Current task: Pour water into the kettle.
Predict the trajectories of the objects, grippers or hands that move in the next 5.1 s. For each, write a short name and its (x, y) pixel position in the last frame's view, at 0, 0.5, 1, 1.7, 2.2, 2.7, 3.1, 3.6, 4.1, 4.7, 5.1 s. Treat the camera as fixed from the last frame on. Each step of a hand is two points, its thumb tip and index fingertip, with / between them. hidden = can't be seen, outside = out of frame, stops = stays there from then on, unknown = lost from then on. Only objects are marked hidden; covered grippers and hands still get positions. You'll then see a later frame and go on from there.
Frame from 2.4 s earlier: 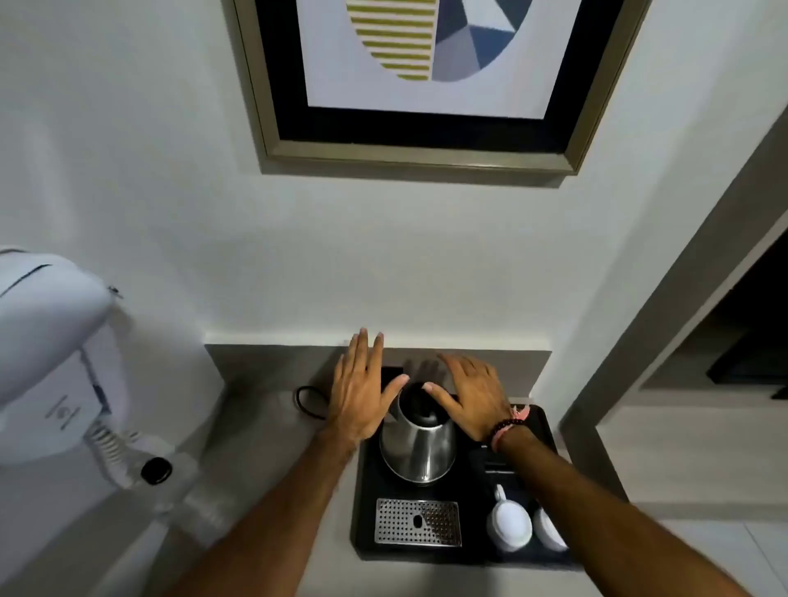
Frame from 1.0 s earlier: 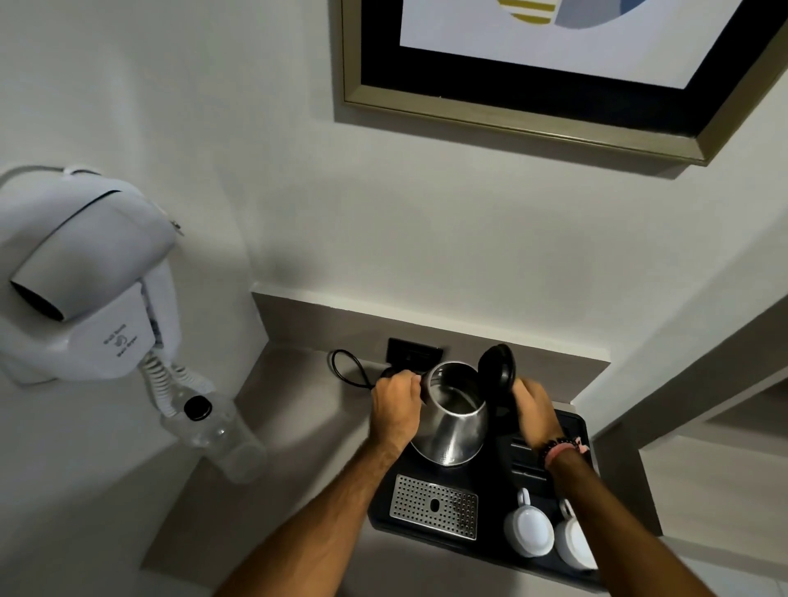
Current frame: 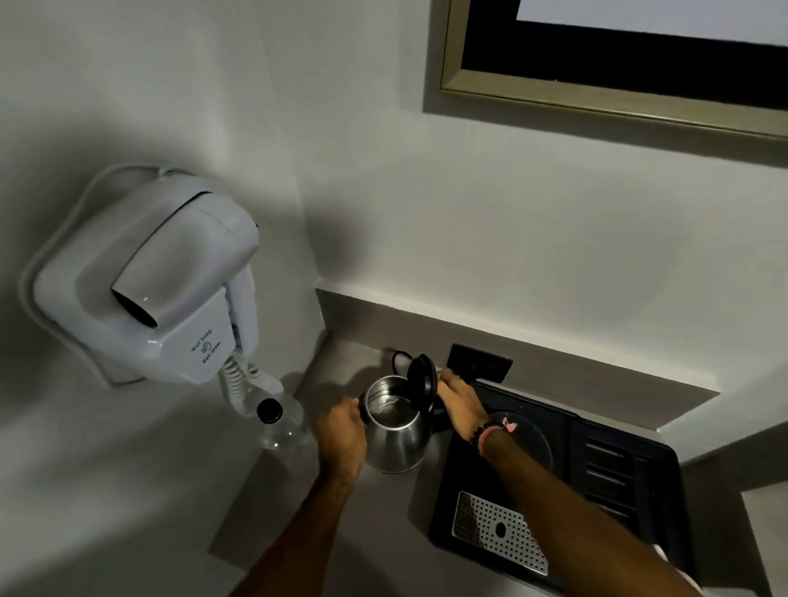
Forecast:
clear plastic water bottle: (287, 437) (287, 437) (287, 437) (287, 437) (284, 443) (331, 420) (297, 449) (285, 452) (284, 451) (279, 451) (314, 433)
black bottle cap: (270, 411) (269, 409) (269, 407) (351, 482) stops
left hand: (349, 403)/(362, 418) (310, 395)/(304, 390) (281, 412)/(269, 401) (356, 480)/(349, 465) (330, 455)/(276, 433) (356, 441)/(336, 388) (357, 458)/(342, 391) (346, 455)/(337, 398) (346, 451)/(335, 396) (346, 448)/(338, 389) (348, 443)/(316, 395)
right hand: (433, 379)/(426, 391) (434, 379)/(431, 360) stops

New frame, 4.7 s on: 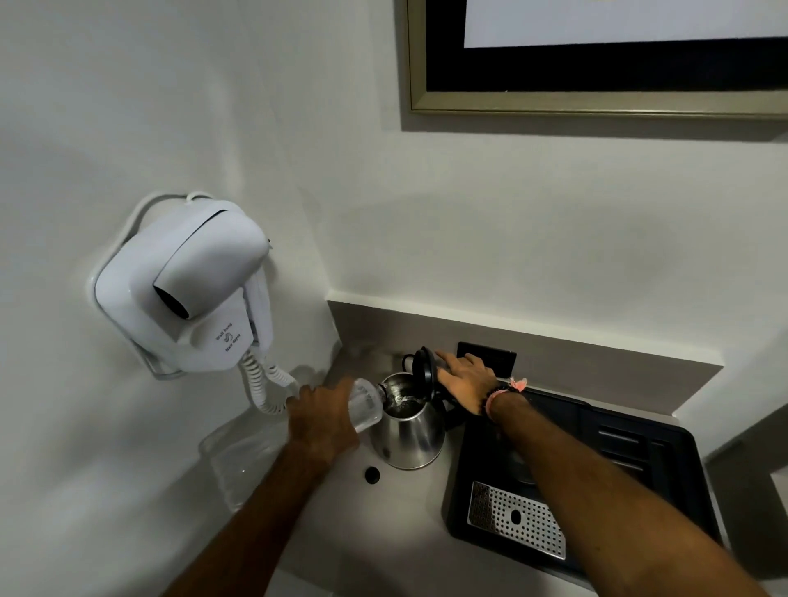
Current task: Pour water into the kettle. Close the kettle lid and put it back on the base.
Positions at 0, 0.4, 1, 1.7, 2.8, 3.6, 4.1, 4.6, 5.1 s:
clear plastic water bottle: (295, 437) (327, 419) (311, 432) stops
black bottle cap: (372, 475) (372, 475) (372, 475) hidden (298, 396) stops
left hand: (357, 436)/(348, 383) (358, 430)/(328, 388) (342, 433)/(289, 410) (369, 470)/(382, 453) (307, 398)/(298, 387) (305, 403)/(296, 397) (314, 395)/(292, 378) (418, 409)/(381, 374) (406, 393)/(357, 381)
right hand: (434, 369)/(439, 352) (434, 370)/(438, 353) (435, 369)/(438, 353) (434, 369)/(438, 353) (433, 369)/(436, 357) (432, 368)/(435, 359) (421, 369)/(429, 358) (422, 387)/(428, 364) (428, 409)/(426, 385)

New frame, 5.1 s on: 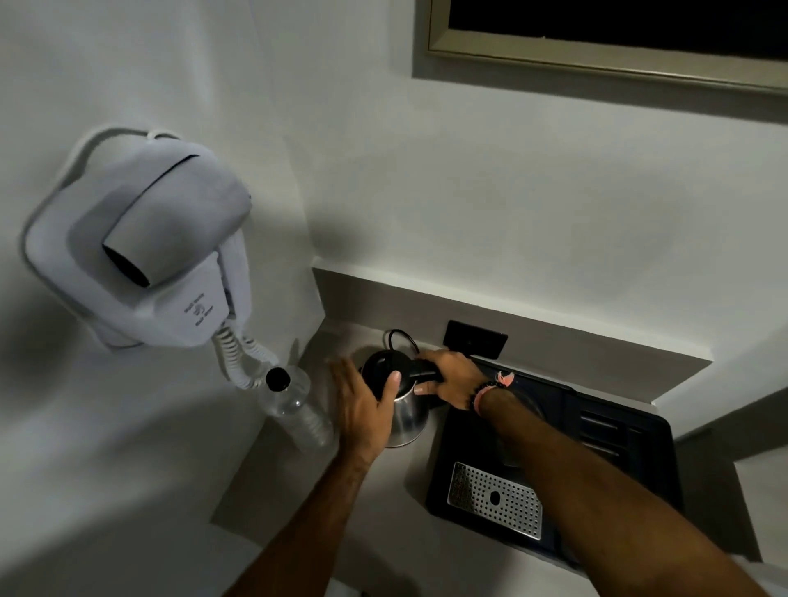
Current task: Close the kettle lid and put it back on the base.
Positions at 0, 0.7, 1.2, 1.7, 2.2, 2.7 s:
steel electric kettle: (398, 399) (398, 387) (484, 389) (540, 413) (534, 418) (527, 422)
left hand: (394, 374)/(342, 358) (379, 352)/(370, 358) (475, 350)/(450, 348) (532, 372)/(509, 369) (526, 375)/(497, 368) (541, 357)/(491, 308)
right hand: (416, 391)/(415, 365) (428, 378)/(424, 360) (521, 382)/(519, 364) (581, 413)/(579, 388) (572, 414)/(576, 387) (587, 414)/(602, 401)

